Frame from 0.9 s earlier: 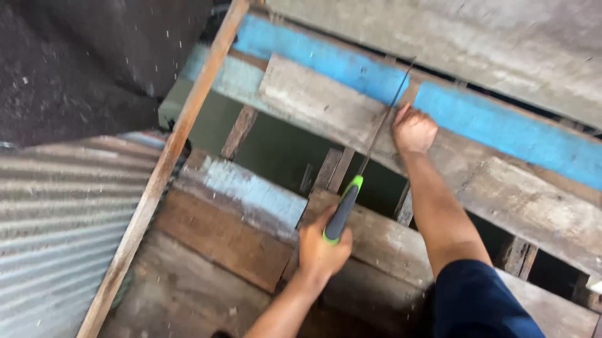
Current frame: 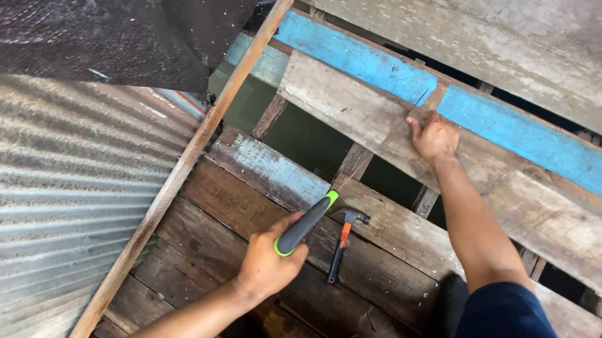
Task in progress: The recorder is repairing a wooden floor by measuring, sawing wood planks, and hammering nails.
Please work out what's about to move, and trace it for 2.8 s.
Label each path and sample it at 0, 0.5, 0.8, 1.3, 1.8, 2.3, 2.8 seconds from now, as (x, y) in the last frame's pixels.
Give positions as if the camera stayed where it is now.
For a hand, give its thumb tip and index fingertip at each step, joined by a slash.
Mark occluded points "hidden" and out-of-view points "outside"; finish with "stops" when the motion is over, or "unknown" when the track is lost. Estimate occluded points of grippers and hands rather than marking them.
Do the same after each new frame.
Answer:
hand saw with green and grey handle: (329, 199) (310, 196) (313, 204) (337, 202) (328, 193) (328, 182) (327, 204)
long pale weathered wooden plank: (466, 164) (454, 178) (454, 182) (458, 181) (449, 177) (433, 178) (438, 173)
left hand: (300, 246)/(298, 214) (281, 245)/(279, 218) (284, 250)/(286, 221) (308, 276)/(307, 232) (303, 259)/(301, 215) (305, 241)/(300, 210) (302, 257)/(300, 226)
right hand: (408, 121)/(427, 118) (380, 141)/(402, 118) (381, 149)/(401, 122) (387, 155)/(412, 122) (382, 151)/(403, 120) (369, 151)/(389, 123) (375, 156)/(393, 120)

